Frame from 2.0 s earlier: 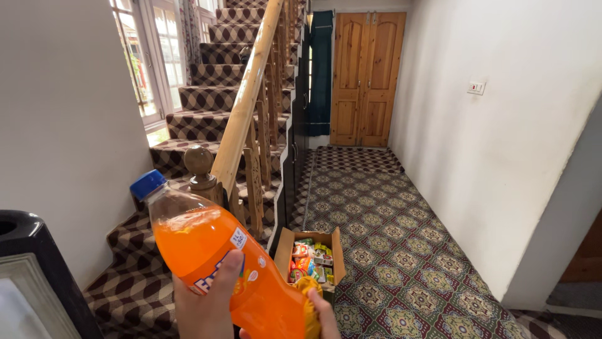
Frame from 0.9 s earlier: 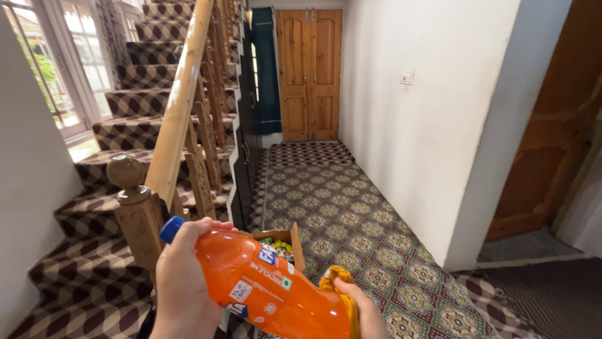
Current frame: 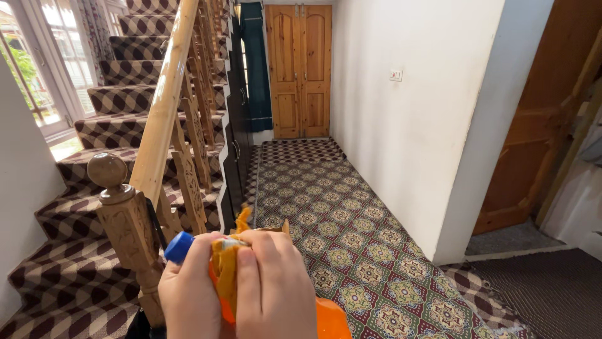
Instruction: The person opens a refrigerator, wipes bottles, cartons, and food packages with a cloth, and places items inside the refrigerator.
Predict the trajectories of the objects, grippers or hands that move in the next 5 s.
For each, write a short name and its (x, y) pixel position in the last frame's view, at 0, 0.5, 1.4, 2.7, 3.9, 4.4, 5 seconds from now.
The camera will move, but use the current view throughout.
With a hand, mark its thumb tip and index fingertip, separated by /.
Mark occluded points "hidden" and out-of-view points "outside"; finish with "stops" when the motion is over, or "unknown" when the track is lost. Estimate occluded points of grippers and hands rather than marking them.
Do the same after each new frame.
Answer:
orange Fanta bottle: (224, 294) (255, 302) (255, 279) (269, 279) (183, 299) (155, 298) (204, 316)
mustard yellow cloth: (228, 264) (296, 284) (316, 288) (310, 251) (245, 289) (247, 299) (200, 234)
left hand: (211, 235)/(218, 241) (200, 251)/(221, 249) (222, 228)/(224, 227) (297, 301)/(266, 244) (223, 291)/(167, 273) (177, 280)/(157, 265) outside/(204, 282)
right hand: (248, 250)/(249, 230) (286, 250)/(273, 247) (331, 274)/(318, 266) (320, 234)/(302, 228) (236, 275)/(221, 277) (245, 297)/(246, 295) (157, 219)/(166, 232)

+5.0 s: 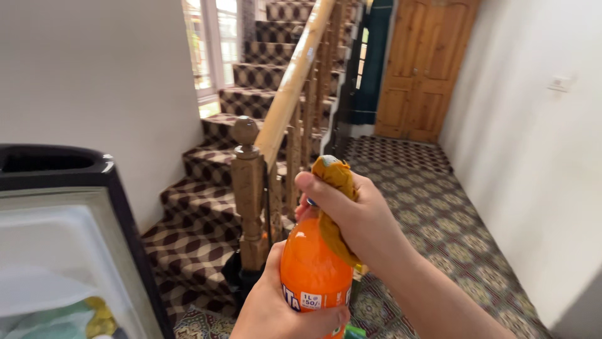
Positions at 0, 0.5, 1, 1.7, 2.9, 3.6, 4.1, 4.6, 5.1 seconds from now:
orange Fanta bottle: (316, 278) (219, 315) outside outside outside outside outside outside outside
mustard yellow cloth: (336, 202) (258, 205) outside outside hidden hidden outside outside outside
left hand: (338, 315)/(316, 248) (231, 334)/(182, 277) outside outside outside outside outside outside outside
right hand: (307, 177)/(305, 192) (217, 188)/(220, 204) outside outside outside outside outside outside outside

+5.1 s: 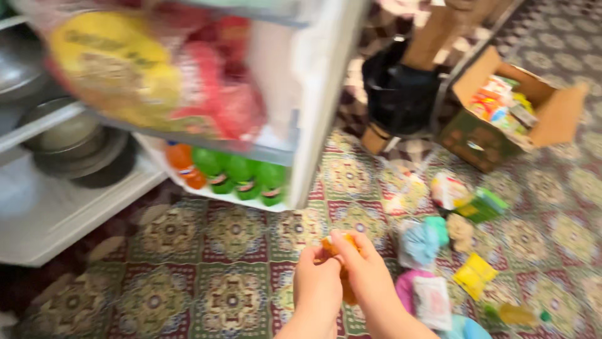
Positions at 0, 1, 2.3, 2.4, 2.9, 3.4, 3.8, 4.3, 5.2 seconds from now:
mustard yellow cloth: (340, 264) (560, 254) (471, 214) (478, 208) (569, 188) outside hidden hidden outside
green Dhara oil carton: (482, 205) (482, 205) (462, 202) (469, 198) (555, 178) outside outside hidden hidden
left hand: (335, 255)/(331, 253) (451, 186)/(446, 191) (407, 183)/(403, 184) (415, 181)/(411, 181) (563, 219)/(547, 150) outside outside unknown
right hand: (337, 236)/(330, 236) (555, 233)/(557, 235) (465, 217)/(481, 211) (468, 211)/(489, 209) (555, 191)/(564, 204) outside unknown

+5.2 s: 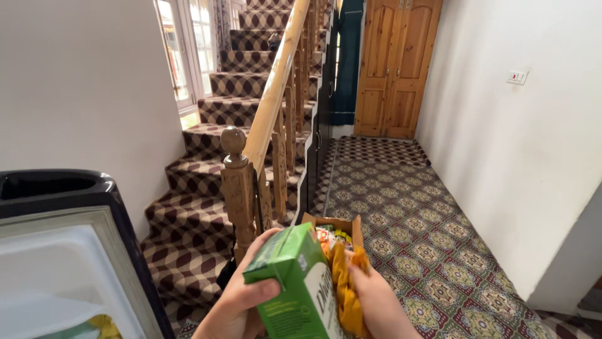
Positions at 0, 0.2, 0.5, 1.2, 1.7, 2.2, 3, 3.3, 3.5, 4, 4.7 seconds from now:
mustard yellow cloth: (348, 287) (341, 299) (335, 292) (332, 298) (327, 291) (292, 253) (328, 274) (323, 306) (315, 317) (341, 317) (330, 290)
green Dhara oil carton: (296, 287) (295, 280) (297, 290) (288, 281) (278, 282) (275, 302) (286, 304) (288, 259) (289, 269) (300, 285) (306, 250)
left hand: (271, 278)/(285, 236) (282, 291)/(281, 231) (295, 316)/(296, 245) (284, 299)/(276, 228) (277, 311)/(255, 232) (276, 338)/(276, 254) outside/(273, 242) (284, 292)/(241, 210) (291, 284)/(235, 223) (289, 327)/(295, 248) (314, 253)/(279, 246)
right hand: (354, 260)/(336, 263) (340, 273)/(325, 274) (325, 272)/(320, 271) (323, 260)/(305, 270) (317, 285)/(322, 274) (292, 245)/(300, 221) (308, 247)/(299, 257) (340, 266)/(311, 260) (331, 264)/(308, 263) (333, 269)/(312, 281) (303, 293)/(337, 265)

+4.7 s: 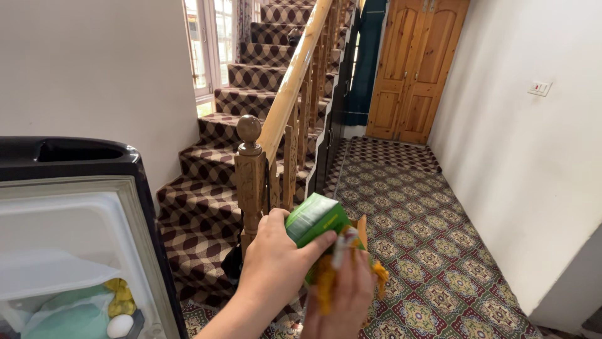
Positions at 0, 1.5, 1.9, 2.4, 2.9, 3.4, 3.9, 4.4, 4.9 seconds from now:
mustard yellow cloth: (339, 268) (305, 214) (274, 267) (249, 267) (200, 328) outside outside outside outside
green Dhara oil carton: (318, 231) (274, 279) (223, 267) (176, 294) (147, 330) outside outside outside outside
left hand: (326, 233)/(292, 225) (268, 278)/(271, 222) (209, 242)/(182, 191) (191, 323)/(161, 229) outside/(82, 279) outside/(75, 309) outside/(80, 317) outside/(74, 321) outside/(72, 323)
right hand: (312, 269)/(348, 246) (312, 210)/(290, 216) (259, 232)/(253, 222) (214, 301)/(170, 228) outside/(164, 269) outside/(149, 323) outside/(160, 324) outside/(168, 332) outside/(164, 315)

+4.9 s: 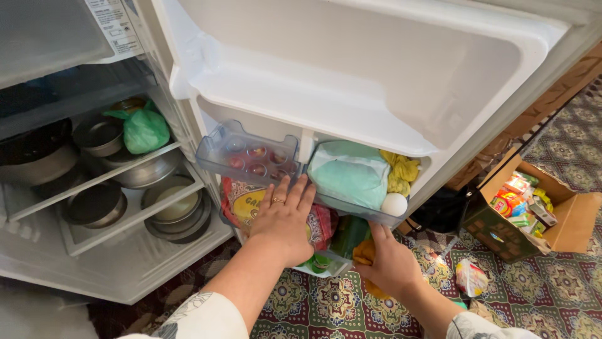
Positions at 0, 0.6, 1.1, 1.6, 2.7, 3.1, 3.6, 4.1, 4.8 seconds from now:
mustard yellow cloth: (367, 264) (355, 255) (368, 270) (397, 295) outside outside outside outside outside
left hand: (303, 240)/(309, 183) (306, 240)/(309, 184) (307, 245)/(309, 183) (314, 240)/(320, 186) outside outside outside outside outside
right hand: (357, 270)/(371, 213) (352, 255)/(358, 214) (356, 246)/(362, 221) (384, 283)/(375, 258) outside outside outside outside outside

